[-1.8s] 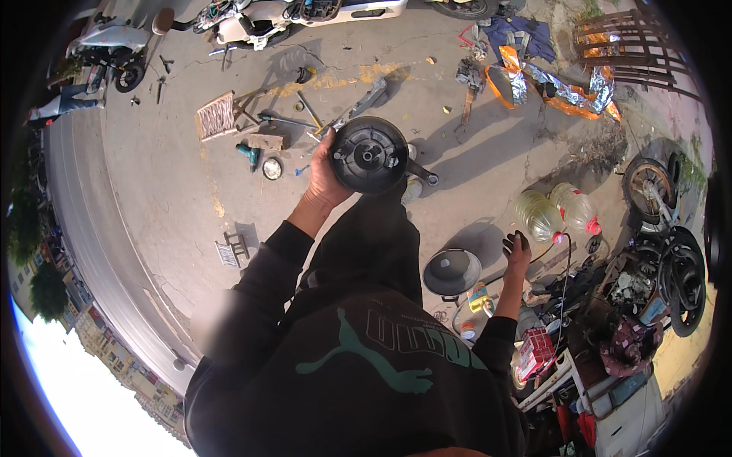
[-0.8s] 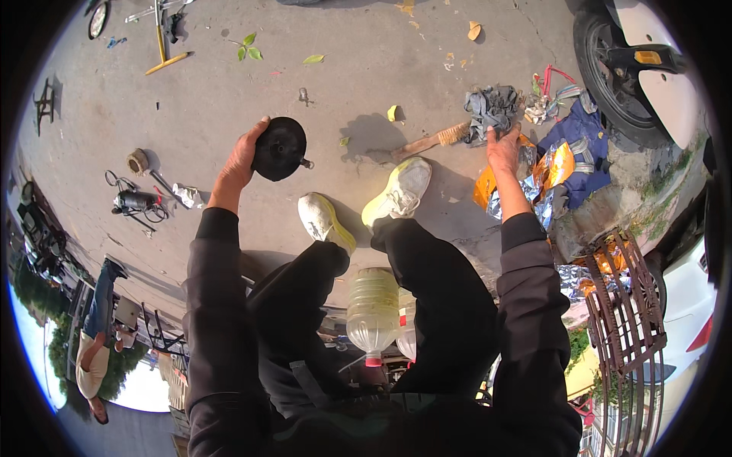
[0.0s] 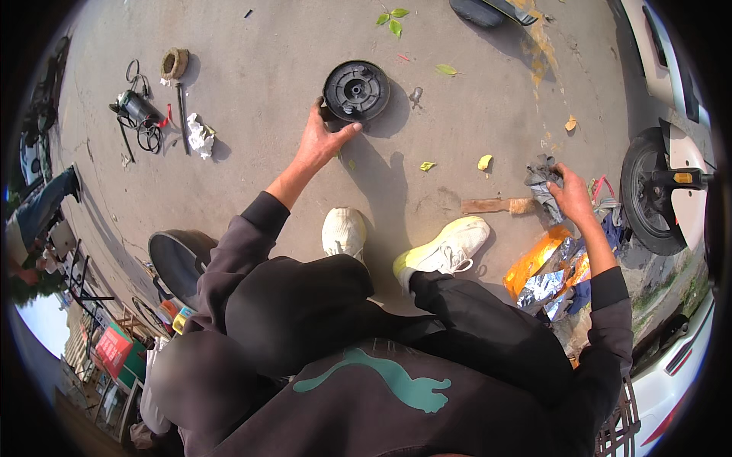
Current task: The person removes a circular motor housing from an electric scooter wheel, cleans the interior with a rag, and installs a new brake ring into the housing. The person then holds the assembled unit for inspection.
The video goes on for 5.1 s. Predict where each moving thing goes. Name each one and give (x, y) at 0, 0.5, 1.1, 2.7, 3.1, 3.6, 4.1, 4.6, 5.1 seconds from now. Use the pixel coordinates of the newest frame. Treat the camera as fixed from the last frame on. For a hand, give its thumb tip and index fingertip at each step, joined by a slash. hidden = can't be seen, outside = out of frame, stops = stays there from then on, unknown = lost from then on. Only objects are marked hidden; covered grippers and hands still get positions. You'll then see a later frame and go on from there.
grey rag: (544, 185) (371, 68) (385, 55) (360, 59) (367, 70) (386, 81) (386, 72) (461, 26) (420, 76)
left hand: (355, 121)/(322, 99) (369, 122)/(341, 61) (374, 125)/(346, 64) (376, 119)/(335, 71) (371, 122)/(336, 71) (369, 125)/(332, 69) (372, 126)/(340, 68) (362, 119)/(314, 65) (351, 114)/(314, 70)
right hand: (549, 180)/(551, 163) (369, 96)/(377, 71) (387, 94)/(387, 79) (360, 83)/(357, 77) (369, 104)/(367, 102) (399, 90)/(399, 82) (386, 88)/(392, 82) (460, 46)/(462, 36) (433, 100)/(438, 76)

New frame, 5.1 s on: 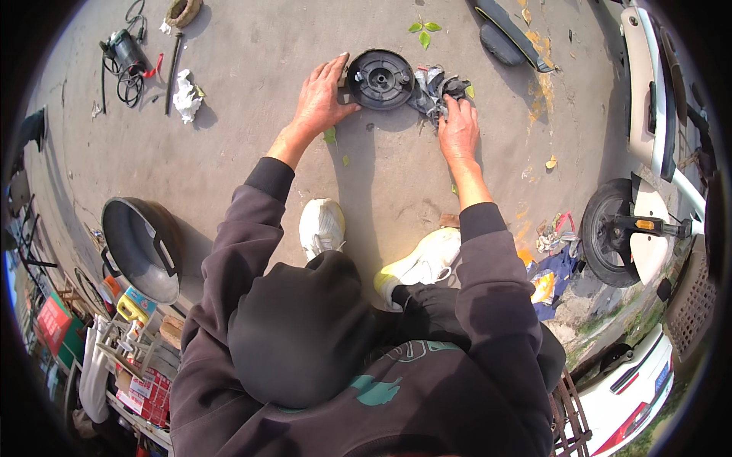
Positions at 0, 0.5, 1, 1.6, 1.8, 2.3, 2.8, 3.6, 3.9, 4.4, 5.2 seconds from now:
black circular brake housing: (380, 80) (384, 76) (356, 85) (365, 87) (360, 90) (368, 93) (368, 102) (374, 93) stops
grey rag: (438, 91) (410, 53) (402, 73) (376, 35) (377, 85) (408, 57) (383, 70) (391, 70) (386, 101) (390, 96) (397, 89)
left hand: (358, 108)/(336, 55) (393, 118)/(342, 68) (365, 120)/(338, 58) (359, 117)/(354, 55) (355, 116)/(358, 52) (352, 123)/(372, 60) (358, 119)/(368, 66) (358, 116)/(374, 55) (358, 114)/(384, 59) stops
right hand: (438, 115)/(450, 95) (414, 66)/(429, 58) (400, 86)/(413, 75) (385, 67)/(388, 53) (382, 106)/(382, 91) (422, 65)/(426, 55) (392, 95)/(395, 78) (394, 93)/(394, 86) (396, 100)/(395, 98) (407, 101)/(404, 88) (392, 105)/(400, 93)

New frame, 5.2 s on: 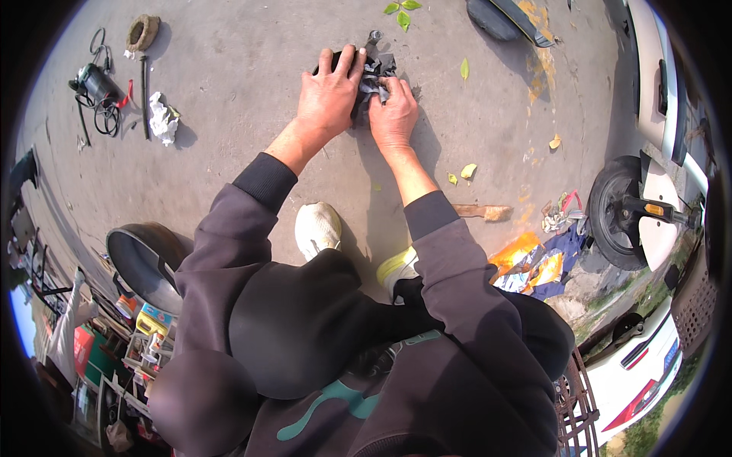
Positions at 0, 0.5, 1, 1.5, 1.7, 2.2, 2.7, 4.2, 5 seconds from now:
black circular brake housing: (357, 87) (353, 88) (356, 88) (342, 98) (328, 101) (331, 105) (338, 106) stops
grey rag: (377, 78) (372, 86) (371, 89) (360, 103) (360, 108) (353, 128) (407, 93) (428, 126) (376, 100)
left hand: (341, 110)/(361, 49) (340, 109)/(360, 52) (340, 110)/(361, 51) (345, 122)/(315, 66) (325, 86)/(314, 50) (330, 82)/(327, 62) (332, 135)/(311, 69) (352, 141)/(324, 74) (342, 143)/(326, 72)
right hand: (375, 96)/(381, 82) (377, 103)/(374, 94) (378, 89)/(377, 75) (373, 95)/(365, 83) (372, 94)/(363, 82) (370, 117)/(371, 107) (413, 109)/(422, 92) (419, 140)/(429, 132) (364, 122)/(365, 114)

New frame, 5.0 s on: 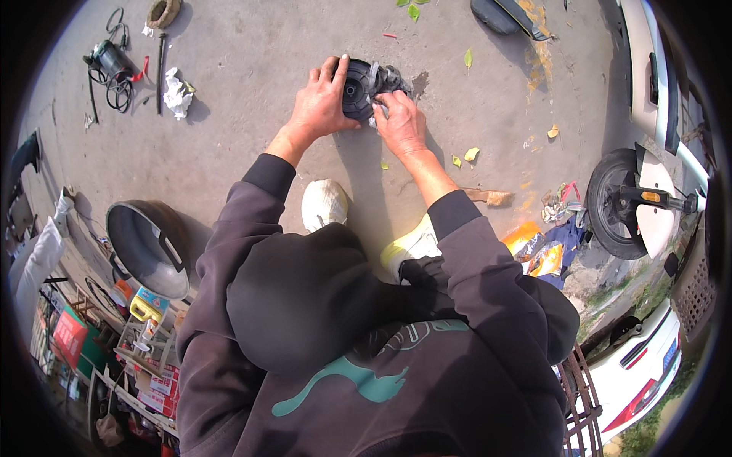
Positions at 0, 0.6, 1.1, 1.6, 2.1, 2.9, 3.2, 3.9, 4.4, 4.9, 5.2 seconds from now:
black circular brake housing: (356, 89) (362, 89) (358, 89) (356, 94) (359, 93) (353, 96) (360, 100) stops
grey rag: (387, 83) (391, 96) (375, 80) (380, 86) (368, 98) (395, 83) (379, 88) (453, 58) (402, 97) (464, 97) (442, 81)
left hand: (352, 124)/(341, 55) (359, 120)/(343, 62) (359, 132)/(335, 68) (348, 126)/(347, 65) (352, 121)/(344, 70) (341, 129)/(346, 68) (353, 124)/(355, 76) (357, 133)/(352, 71) (353, 137)/(341, 77) stops
right hand: (375, 104)/(376, 96) (372, 117)/(375, 110) (382, 101)/(383, 92) (375, 106)/(377, 99) (361, 123)/(366, 118) (391, 87)/(397, 79) (375, 110)/(380, 103) (452, 63)/(459, 60) (405, 114)/(407, 111) (431, 108)/(435, 99) (466, 92)/(465, 83)

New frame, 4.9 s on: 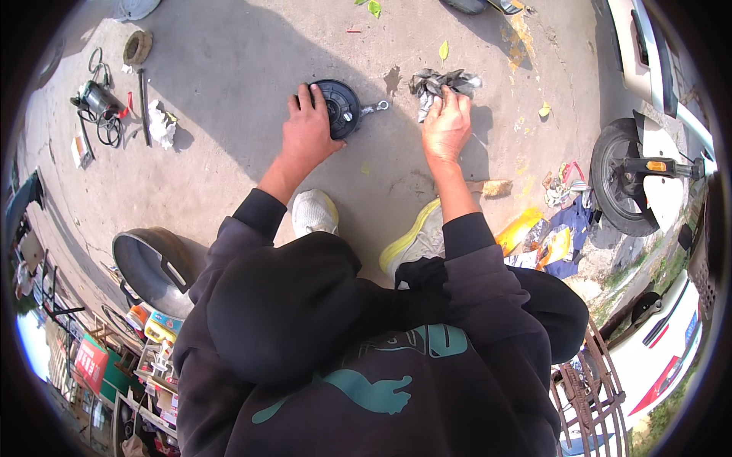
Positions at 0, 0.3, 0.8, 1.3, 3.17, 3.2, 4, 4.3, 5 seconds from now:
black circular brake housing: (336, 110) (336, 107) (334, 114) (324, 114) (332, 83) (332, 84) (334, 131) (336, 137) (332, 123)
grey rag: (441, 87) (416, 73) (503, 102) (491, 102) stops
left hand: (338, 143)/(313, 86) (340, 139)/(312, 83) (331, 159)/(326, 100) (225, 87)/(204, 80) (317, 139)/(303, 119) (313, 140)/(303, 121) (310, 160)/(300, 119) (304, 153)/(308, 124) (308, 163)/(294, 120)
right hand: (410, 103)/(413, 93) (445, 81)/(443, 73) (476, 119)/(491, 119) outside (354, 70)/(349, 67) (353, 70)/(347, 66) (344, 111)/(335, 97) (345, 119)/(336, 107) (346, 105)/(341, 91)

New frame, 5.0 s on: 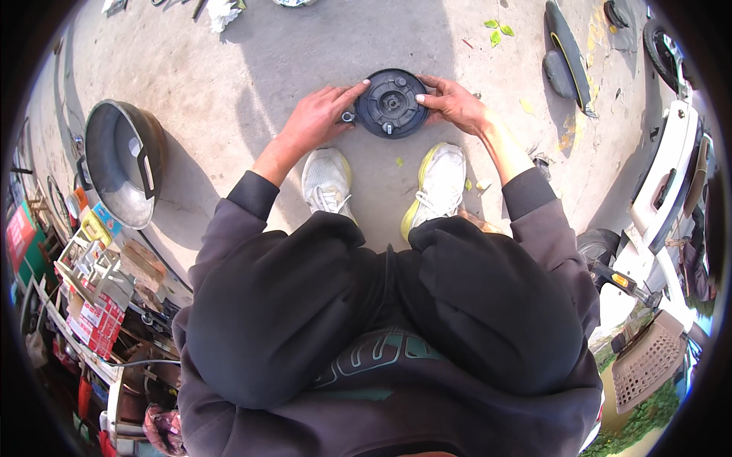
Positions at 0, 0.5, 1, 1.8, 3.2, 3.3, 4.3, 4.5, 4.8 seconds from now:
black circular brake housing: (392, 104) (513, 141) (475, 138) (375, 107) (374, 101) (371, 100) (395, 103) (405, 93) (405, 93)
silver brake shoe ring: (294, 1) (294, 1) (294, 1) (294, 1) (294, 1) outside (339, 113) (351, 113) (385, 146)
left hand: (348, 126)/(366, 81) (423, 196)/(429, 189) (427, 194)/(417, 162) (335, 123)/(330, 106) (298, 2)/outside outside (332, 98)/(326, 93) (344, 96)/(337, 90) (372, 103)/(363, 98)
right hand: (417, 97)/(413, 81) (538, 120)/(501, 82) (502, 112)/(472, 74) (392, 99)/(384, 81) (389, 103)/(389, 88) (388, 105)/(390, 86) (408, 113)/(409, 105) (415, 105)/(416, 103) (400, 137)/(401, 137)

